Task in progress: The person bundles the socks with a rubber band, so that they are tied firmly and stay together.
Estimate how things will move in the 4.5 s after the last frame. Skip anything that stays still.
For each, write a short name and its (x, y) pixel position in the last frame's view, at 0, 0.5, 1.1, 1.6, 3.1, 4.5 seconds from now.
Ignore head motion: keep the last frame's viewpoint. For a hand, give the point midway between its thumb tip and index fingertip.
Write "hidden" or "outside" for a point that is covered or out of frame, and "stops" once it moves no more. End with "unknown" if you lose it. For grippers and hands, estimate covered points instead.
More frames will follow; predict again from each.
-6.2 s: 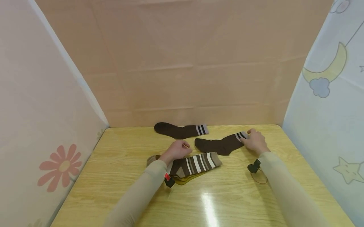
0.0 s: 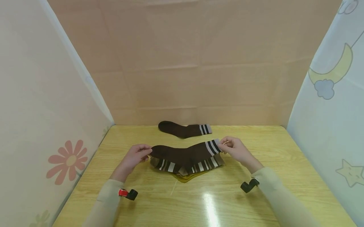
left hand: (153, 151) (152, 155) (153, 158) (153, 160) (154, 162) (157, 141)
right hand: (223, 147) (220, 153) (221, 157) (221, 158) (221, 157) (216, 140)

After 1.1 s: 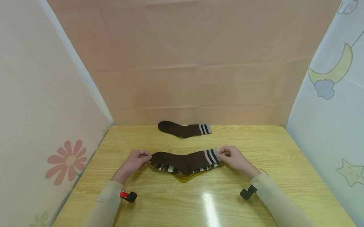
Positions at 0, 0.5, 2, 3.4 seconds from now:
left hand: (153, 158) (153, 160) (154, 163) (157, 141)
right hand: (221, 157) (221, 158) (221, 157) (216, 140)

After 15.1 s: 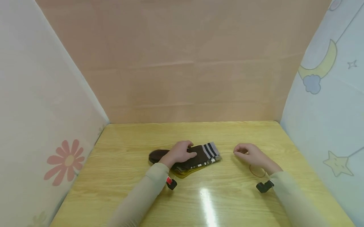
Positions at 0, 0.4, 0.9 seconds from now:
left hand: (198, 151) (203, 153) (206, 157)
right hand: (239, 155) (250, 161) (254, 166)

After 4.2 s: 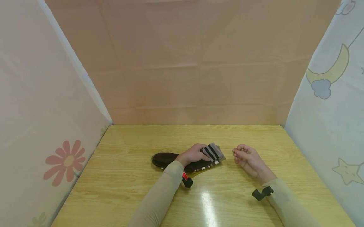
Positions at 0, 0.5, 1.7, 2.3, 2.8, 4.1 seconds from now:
red rubber band: (237, 155) (233, 156) (225, 155) (216, 154) (213, 154) (208, 156)
right hand: (241, 153) (237, 152) (226, 153) (216, 153) (214, 153) (211, 160)

